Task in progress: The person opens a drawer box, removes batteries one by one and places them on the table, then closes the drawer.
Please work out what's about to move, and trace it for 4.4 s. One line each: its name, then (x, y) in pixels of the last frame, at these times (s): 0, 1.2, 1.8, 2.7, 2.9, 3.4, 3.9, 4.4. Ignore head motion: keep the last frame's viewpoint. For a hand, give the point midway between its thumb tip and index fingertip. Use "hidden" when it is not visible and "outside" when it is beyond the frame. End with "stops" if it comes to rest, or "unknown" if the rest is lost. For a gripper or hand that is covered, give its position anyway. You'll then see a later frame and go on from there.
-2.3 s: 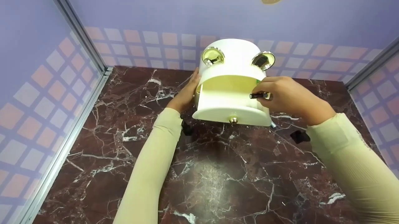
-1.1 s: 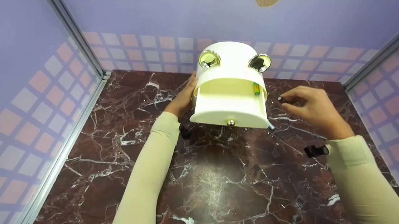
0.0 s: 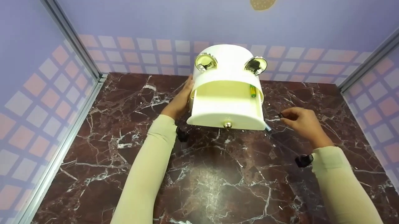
black battery: (281, 115) (275, 129) (275, 129) (275, 130) stops
right hand: (279, 115) (275, 126) (273, 127) (273, 127) (273, 128) (274, 124) (275, 115) (271, 108)

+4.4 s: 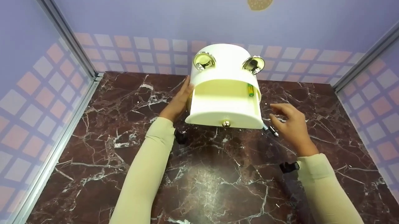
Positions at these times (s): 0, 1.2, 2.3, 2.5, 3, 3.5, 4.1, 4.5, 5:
green and yellow battery: (251, 91) (251, 91) (251, 91) (251, 91) hidden hidden hidden hidden (239, 93)
right hand: (268, 108) (252, 98) (228, 99) (226, 99) (225, 99) (231, 103) (225, 105) (227, 102) (229, 105)

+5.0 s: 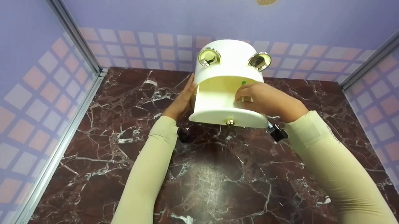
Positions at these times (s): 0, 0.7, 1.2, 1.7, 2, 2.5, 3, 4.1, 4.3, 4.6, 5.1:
green and yellow battery: (244, 91) (243, 98) (240, 98) (248, 99) (257, 95) (273, 99) (278, 105) (273, 124) (274, 126) hidden hidden
right hand: (234, 103) (237, 98) (236, 98) (239, 98) (250, 93) (268, 97) (275, 104) (266, 121) (265, 124) (263, 127) (263, 128)

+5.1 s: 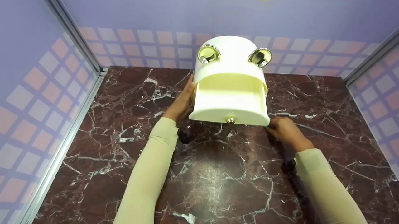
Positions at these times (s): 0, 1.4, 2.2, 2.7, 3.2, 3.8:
right hand: (264, 125) (267, 125) (256, 137) (244, 137) (230, 127) (226, 119)

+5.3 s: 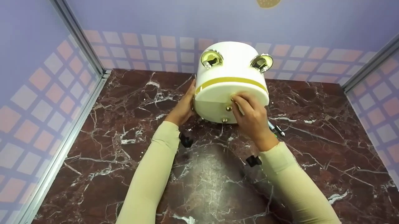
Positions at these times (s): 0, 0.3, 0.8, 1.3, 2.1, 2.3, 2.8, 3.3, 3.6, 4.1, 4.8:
left hand: (192, 81) (192, 81) (193, 81) (193, 78) (206, 72) stops
right hand: (230, 96) (230, 92) (230, 91) (230, 91) (230, 91) (230, 92) (233, 98) (230, 105) (227, 107) (225, 107) (223, 105)

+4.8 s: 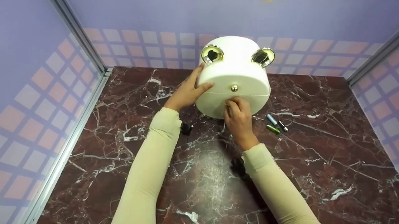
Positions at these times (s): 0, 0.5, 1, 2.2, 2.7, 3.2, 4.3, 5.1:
white rectangular drawer with gold knob: (231, 103) (230, 103) (231, 105) (232, 117) (232, 121) (231, 124) stops
right hand: (225, 101) (225, 102) (225, 105) (225, 122) (225, 128) (224, 133) (225, 133) unknown

